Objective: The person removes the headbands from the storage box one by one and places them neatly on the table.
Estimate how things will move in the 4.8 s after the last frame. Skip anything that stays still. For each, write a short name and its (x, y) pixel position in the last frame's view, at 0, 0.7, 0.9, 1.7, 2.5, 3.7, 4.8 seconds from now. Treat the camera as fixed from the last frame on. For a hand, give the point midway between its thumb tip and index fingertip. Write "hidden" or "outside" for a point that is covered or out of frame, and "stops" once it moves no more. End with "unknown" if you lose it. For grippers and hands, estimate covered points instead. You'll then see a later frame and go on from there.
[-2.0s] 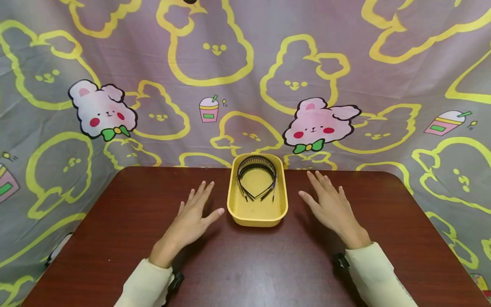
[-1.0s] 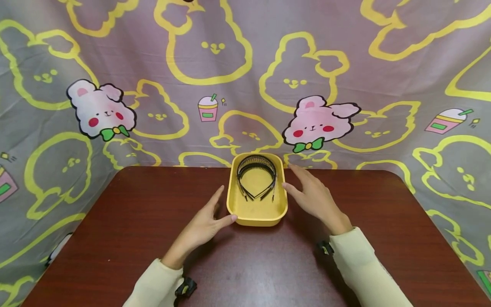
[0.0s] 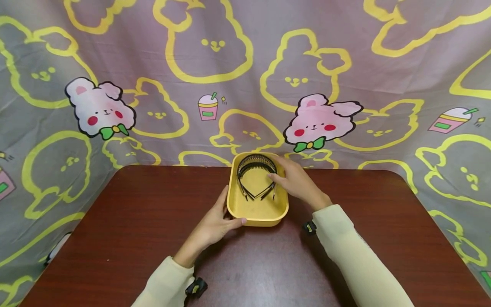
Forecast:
right hand: (269, 165) (265, 162) (264, 160) stops

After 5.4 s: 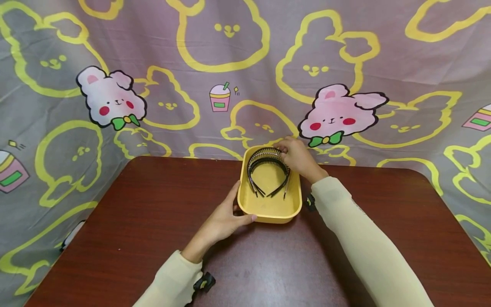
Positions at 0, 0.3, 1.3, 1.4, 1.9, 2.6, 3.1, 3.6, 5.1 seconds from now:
black toothed headband: (269, 167) (270, 165) (277, 161) (279, 161) (292, 161) (313, 164) (321, 166) (328, 168) (325, 176)
right hand: (278, 150) (279, 147) (288, 143) (291, 143) (303, 143) (325, 148) (332, 149) (338, 151) (332, 159)

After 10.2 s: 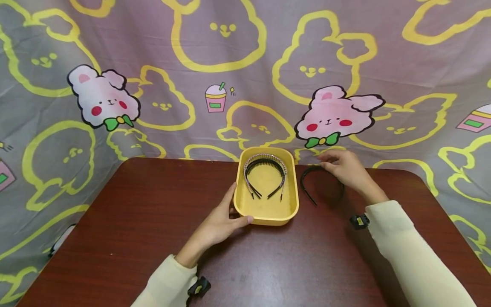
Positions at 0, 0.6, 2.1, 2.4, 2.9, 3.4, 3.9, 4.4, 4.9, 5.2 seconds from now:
right hand: (320, 161) (312, 161) (284, 159) (281, 158) (277, 156) (273, 156) (271, 153) (270, 153) (269, 157) (268, 157)

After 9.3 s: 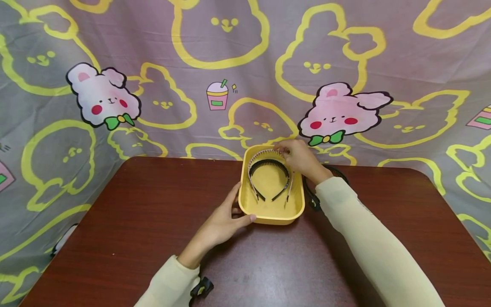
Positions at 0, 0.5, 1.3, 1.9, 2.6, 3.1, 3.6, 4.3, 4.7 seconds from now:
pink beaded headband: (271, 172) (273, 169) (290, 166) (308, 167) (328, 170) (343, 175) (359, 179) (377, 185) (379, 187)
right hand: (278, 151) (281, 149) (297, 147) (317, 148) (336, 151) (352, 156) (368, 161) (385, 168) (386, 171)

